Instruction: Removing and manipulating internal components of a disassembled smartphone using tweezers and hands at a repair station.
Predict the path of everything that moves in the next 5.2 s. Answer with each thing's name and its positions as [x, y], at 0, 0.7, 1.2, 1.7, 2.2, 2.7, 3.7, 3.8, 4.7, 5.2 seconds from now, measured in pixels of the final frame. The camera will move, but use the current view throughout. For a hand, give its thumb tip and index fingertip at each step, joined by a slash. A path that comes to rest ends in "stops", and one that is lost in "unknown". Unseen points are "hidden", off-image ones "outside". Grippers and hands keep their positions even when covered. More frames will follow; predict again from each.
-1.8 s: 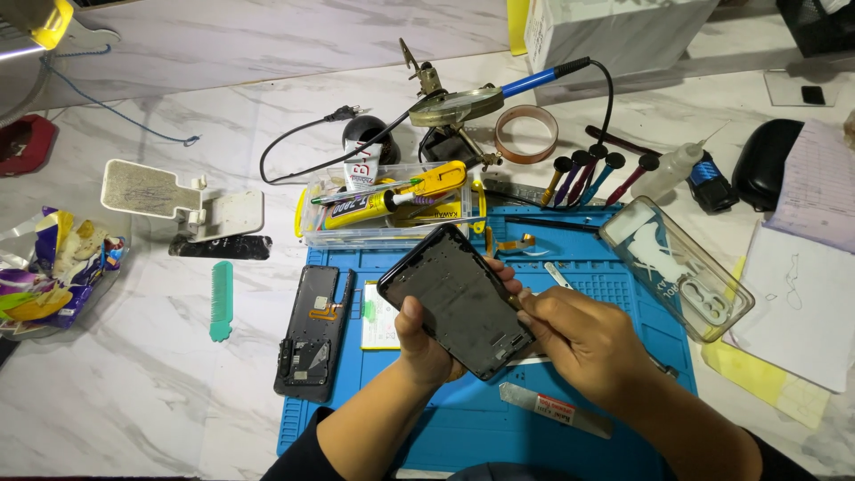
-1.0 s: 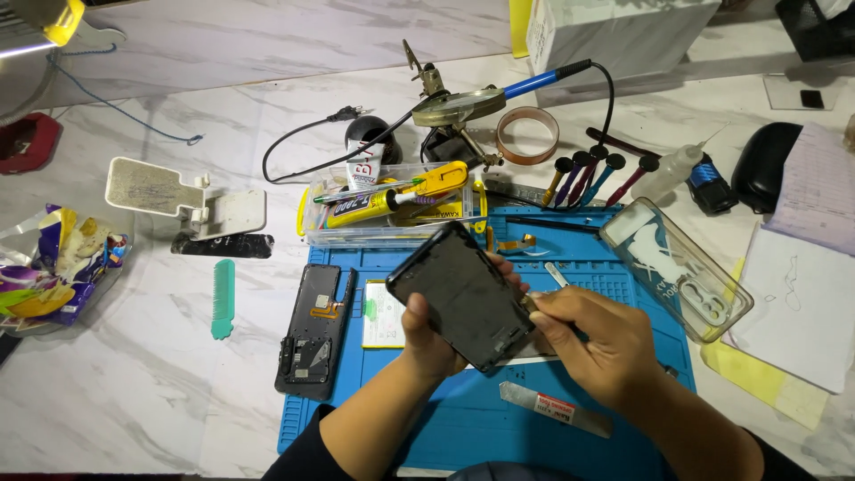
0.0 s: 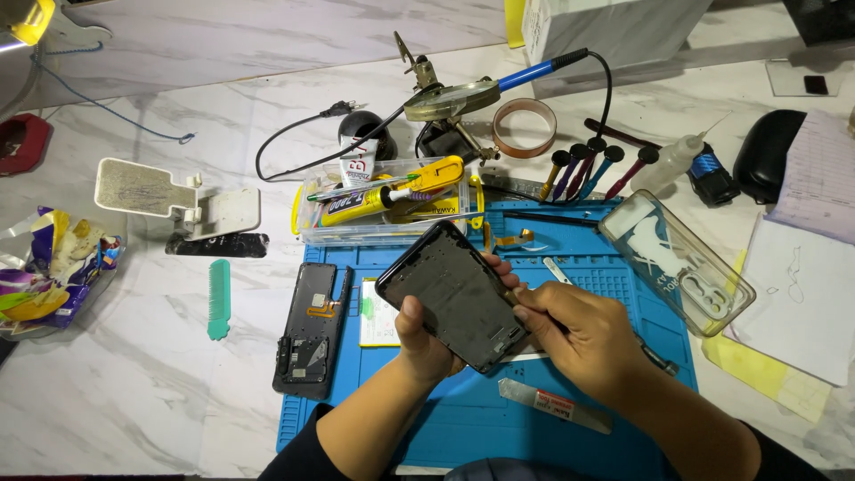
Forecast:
black smartphone frame: [454, 297] [451, 299] [445, 298] [440, 293] [441, 294] [454, 306] [461, 311] [461, 315] [452, 313] [450, 311]
thin metal blade tool: [513, 298] [512, 300] [515, 304] [509, 300] [504, 302] [500, 307] [497, 313] [497, 313] [503, 315] [496, 311]
left hand: [410, 305]/[488, 261] [410, 309]/[488, 263] [396, 310]/[482, 260] [384, 302]/[474, 257] [392, 309]/[475, 256] [411, 328]/[485, 265] [432, 350]/[478, 274] [434, 353]/[480, 277] [413, 349]/[464, 271] [407, 347]/[461, 270]
right hand: [519, 315]/[515, 305] [516, 315]/[513, 304] [525, 316]/[520, 322] [515, 318]/[512, 306] [507, 319]/[506, 307] [506, 323]/[502, 313] [494, 335]/[494, 320] [494, 336]/[496, 319] [504, 336]/[514, 319] [495, 332]/[497, 313]

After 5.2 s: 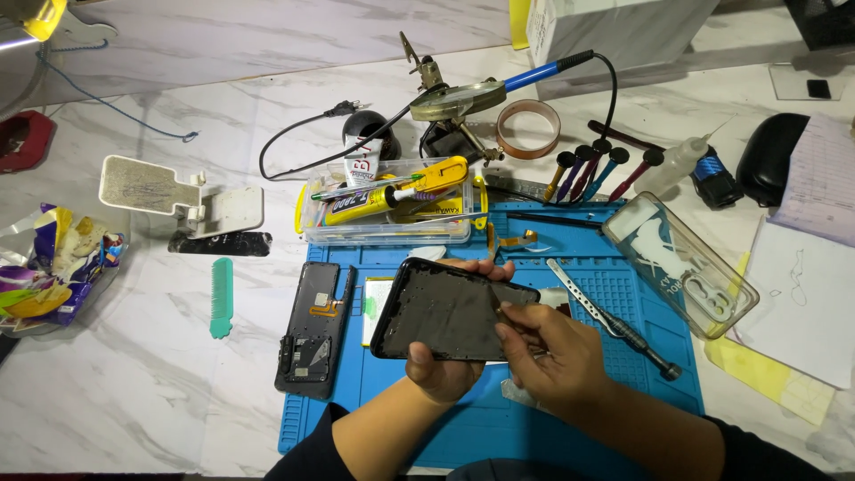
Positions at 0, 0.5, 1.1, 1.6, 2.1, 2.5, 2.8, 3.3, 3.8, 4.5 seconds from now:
left hand: [413, 347]/[467, 271] [419, 356]/[473, 278] [418, 349]/[468, 276] [422, 351]/[474, 276] [404, 343]/[461, 268] [410, 346]/[462, 273] [417, 349]/[467, 274] [418, 349]/[467, 272] [432, 351]/[489, 278] [430, 351]/[488, 281]

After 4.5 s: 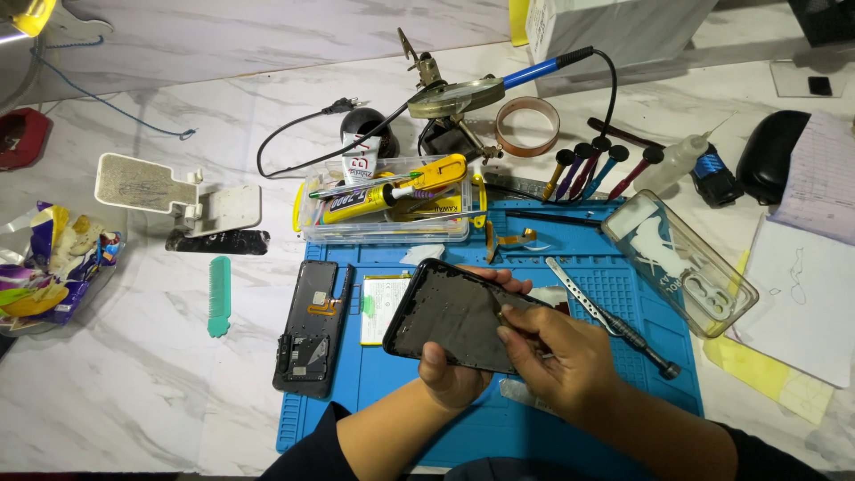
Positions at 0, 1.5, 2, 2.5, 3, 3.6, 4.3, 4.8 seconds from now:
black smartphone frame: [466, 318] [470, 321] [461, 309] [467, 314] [470, 294] [477, 294] [471, 292] [463, 290]
thin metal blade tool: [501, 315] [503, 316] [506, 309] [503, 314] [544, 256] [534, 270] stops
left hand: [429, 349]/[488, 279] [434, 348]/[494, 283] [416, 335]/[482, 268] [427, 338]/[497, 275] [413, 273]/[507, 240] [446, 270]/[509, 241] [429, 270]/[502, 239] [406, 269]/[491, 232]
right hand: [504, 337]/[505, 316] [507, 339]/[506, 317] [508, 332]/[507, 310] [506, 335]/[505, 315] [546, 270]/[548, 256] [536, 277]/[528, 268] stops

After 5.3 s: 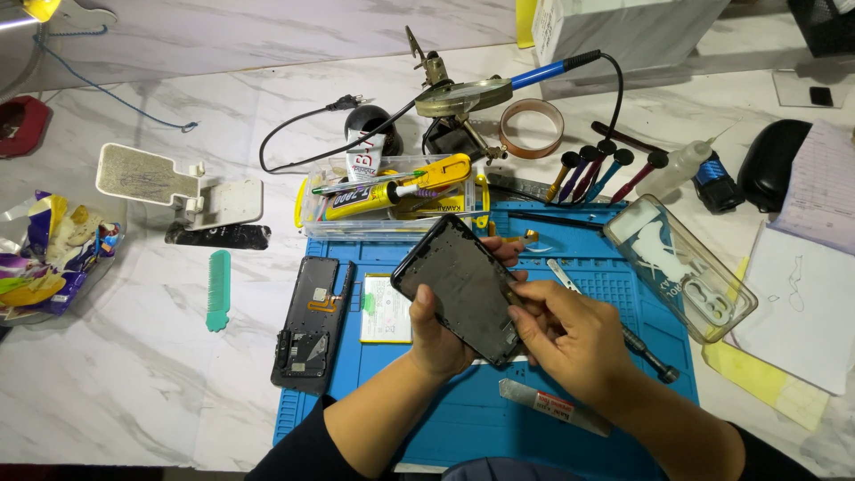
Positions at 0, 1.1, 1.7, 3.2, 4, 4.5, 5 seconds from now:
left hand: [423, 292]/[492, 243] [427, 306]/[497, 257] [423, 313]/[495, 261] [421, 308]/[494, 260] [425, 312]/[497, 264] [412, 298]/[486, 255] [427, 309]/[498, 262]

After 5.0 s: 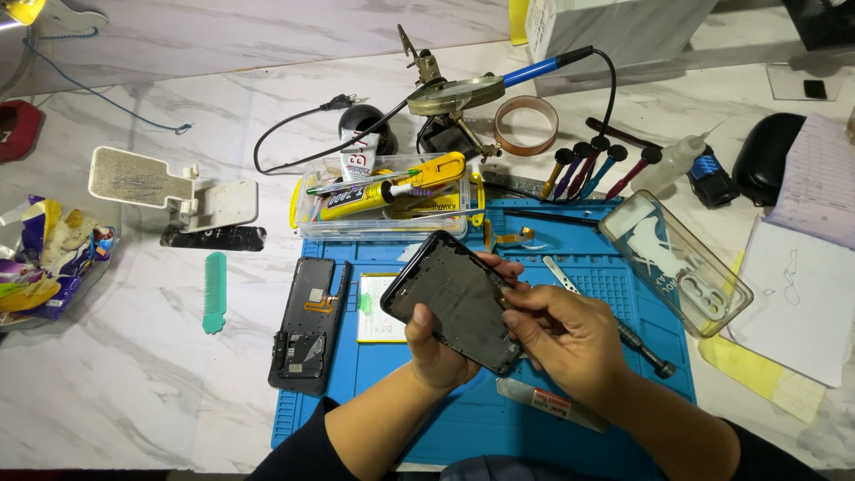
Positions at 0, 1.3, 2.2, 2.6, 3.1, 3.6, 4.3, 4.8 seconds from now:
left hand: [420, 309]/[491, 261] [424, 314]/[488, 263] [419, 312]/[487, 262] [421, 317]/[490, 266] [431, 324]/[493, 269] [416, 315]/[484, 264] [426, 320]/[489, 268] [419, 314]/[485, 263]

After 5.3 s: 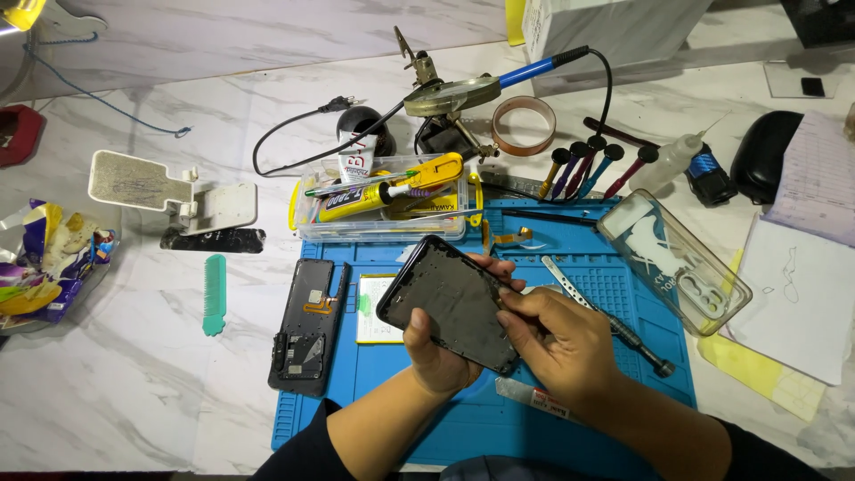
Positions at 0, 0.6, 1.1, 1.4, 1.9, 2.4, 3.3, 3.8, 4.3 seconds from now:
black smartphone frame: [453, 305] [452, 305] [453, 308] [455, 311] [473, 318] [453, 305] stops
left hand: [416, 313]/[483, 264] [418, 317]/[480, 265] [423, 320]/[487, 270] [426, 324]/[491, 271] [451, 331]/[511, 279] [414, 313]/[485, 265] [414, 313]/[485, 265] [424, 319]/[484, 267] [417, 310]/[483, 265]

